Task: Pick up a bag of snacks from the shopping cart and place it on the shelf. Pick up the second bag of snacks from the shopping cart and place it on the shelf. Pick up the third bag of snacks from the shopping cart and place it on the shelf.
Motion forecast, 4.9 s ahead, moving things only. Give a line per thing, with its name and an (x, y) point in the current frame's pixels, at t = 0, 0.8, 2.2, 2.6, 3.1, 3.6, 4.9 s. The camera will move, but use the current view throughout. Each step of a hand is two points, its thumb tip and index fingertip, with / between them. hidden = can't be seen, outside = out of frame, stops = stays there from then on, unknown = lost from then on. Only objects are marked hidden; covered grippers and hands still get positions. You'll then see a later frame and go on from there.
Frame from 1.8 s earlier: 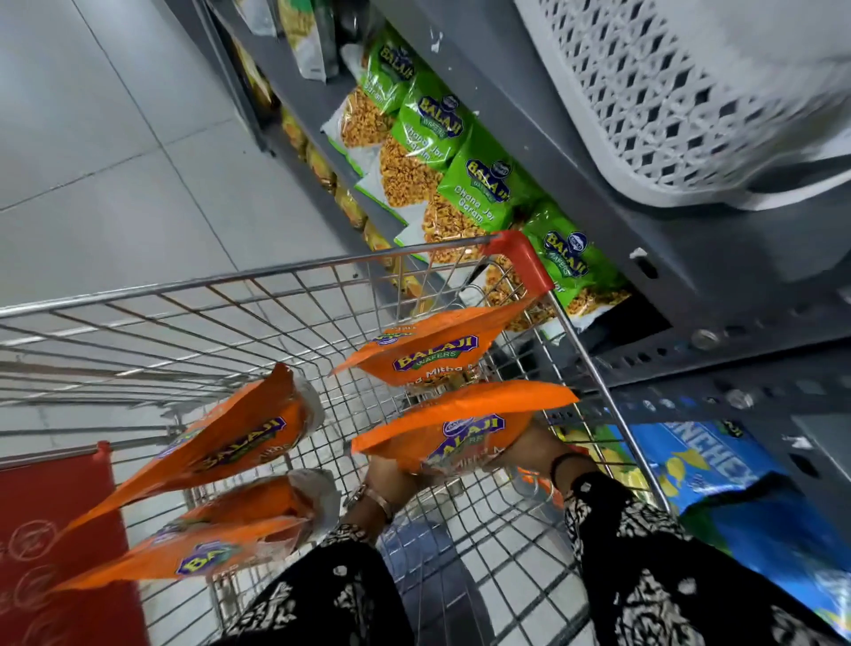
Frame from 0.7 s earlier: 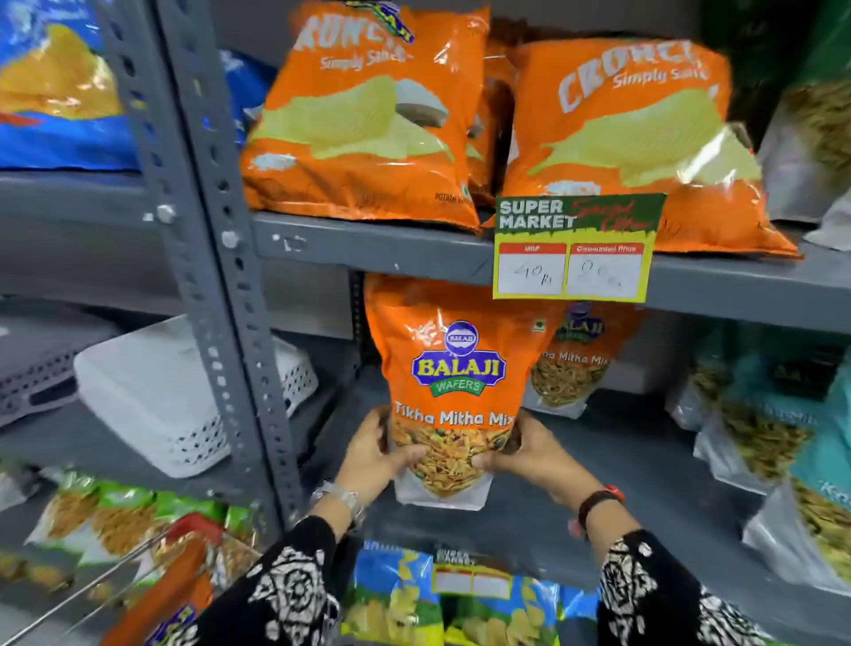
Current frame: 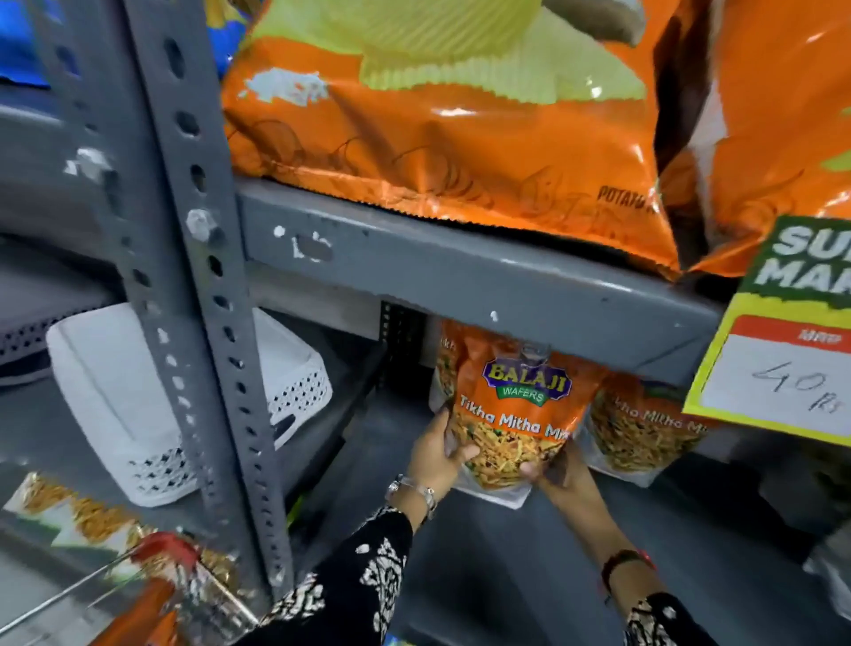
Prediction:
orange Balaji Tikha Mitha Mix bag: (516, 406) (544, 435) stops
orange Balaji Tikha Mitha Mix bag: (144, 619) (144, 619) (328, 585) (691, 549) (703, 493) (764, 493) (764, 493)
left hand: (475, 450)/(453, 406) outside outside outside/(623, 550) (673, 510)/(639, 477) (590, 591)/(556, 506) outside
right hand: (510, 466)/(540, 426) outside outside/(391, 640) outside/(751, 603) (710, 524)/(739, 488) (686, 598)/(729, 551) outside

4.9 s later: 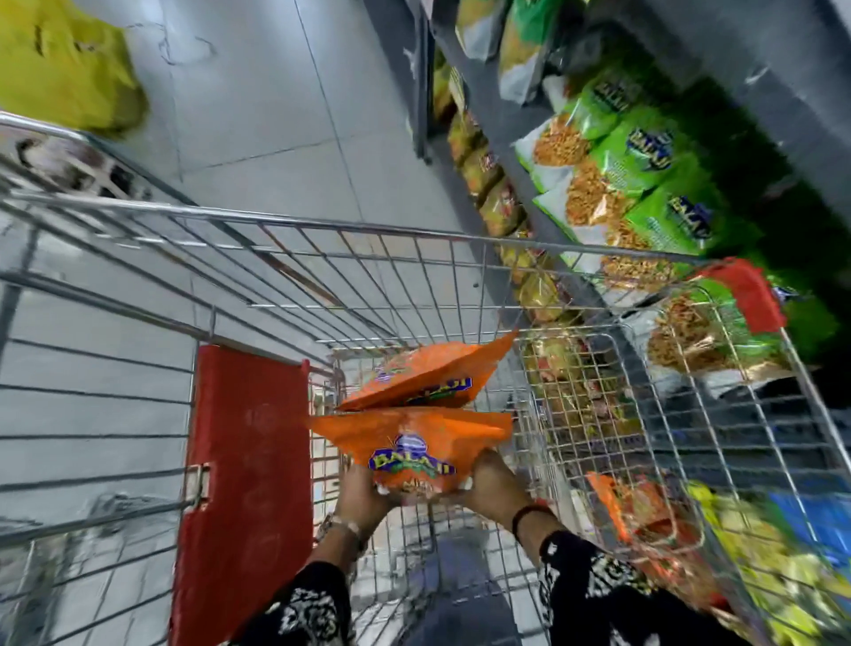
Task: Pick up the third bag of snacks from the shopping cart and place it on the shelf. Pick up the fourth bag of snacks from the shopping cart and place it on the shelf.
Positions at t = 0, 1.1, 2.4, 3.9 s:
orange Balaji Tikha Mitha Mix bag: (428, 377) (428, 377) (428, 377) outside

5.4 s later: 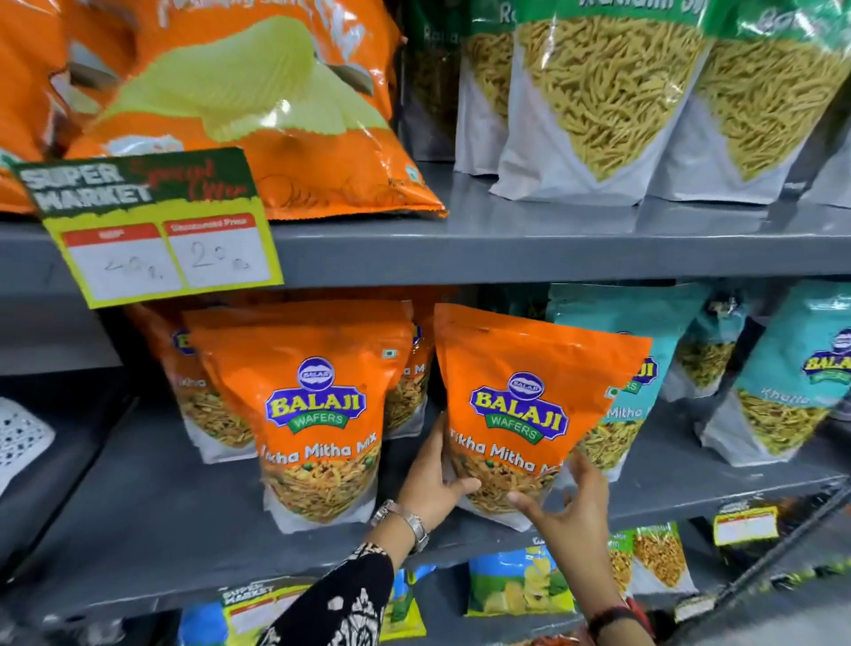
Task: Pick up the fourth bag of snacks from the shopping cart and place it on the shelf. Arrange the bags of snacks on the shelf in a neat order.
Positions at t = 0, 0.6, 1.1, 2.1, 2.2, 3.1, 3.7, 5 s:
orange Balaji Tikha Mitha Mix bag: (197, 386) (197, 386) (226, 361) (184, 366) (184, 368) (231, 368) stops
orange Balaji Tikha Mitha Mix bag: (415, 366) (415, 366) (415, 366) (415, 366) (415, 366) (415, 366) (415, 366) (382, 358)
orange Balaji Tikha Mitha Mix bag: (316, 413) (316, 413) (316, 413) (316, 413) (316, 413) (323, 404) (160, 408) (121, 419)
left hand: (478, 476)/(447, 412) (148, 474)/(130, 438) (210, 402)/(189, 375) (170, 418)/(145, 387) (171, 419)/(142, 388) (291, 492)/(260, 425) (140, 500)/(106, 452) (356, 408)/(317, 382)
right hand: (505, 493)/(569, 447) (203, 504)/(204, 469) (236, 416)/(283, 383) (197, 428)/(243, 385) (199, 427)/(249, 389) (319, 496)/(344, 436) (179, 512)/(217, 444) (379, 386)/(427, 370)

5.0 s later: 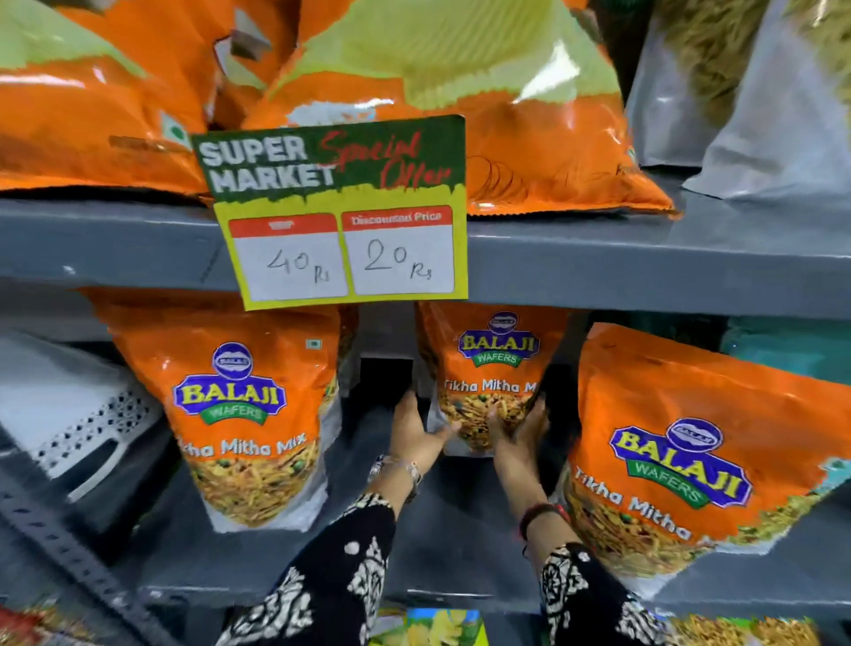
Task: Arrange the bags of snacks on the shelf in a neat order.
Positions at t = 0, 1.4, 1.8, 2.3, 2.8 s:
orange Balaji Tikha Mitha Mix bag: (492, 370) (463, 370) stops
orange Balaji Tikha Mitha Mix bag: (678, 459) (678, 459) (678, 459) (626, 449) (475, 414)
left hand: (455, 421)/(413, 386) (431, 409)/(416, 381) (523, 467)/(488, 411) (570, 523)/(537, 453) (448, 502)/(410, 439)
right hand: (485, 401)/(537, 388) (471, 434)/(510, 402) (600, 544)/(613, 530) (607, 541)/(666, 491) (475, 503)/(515, 441)

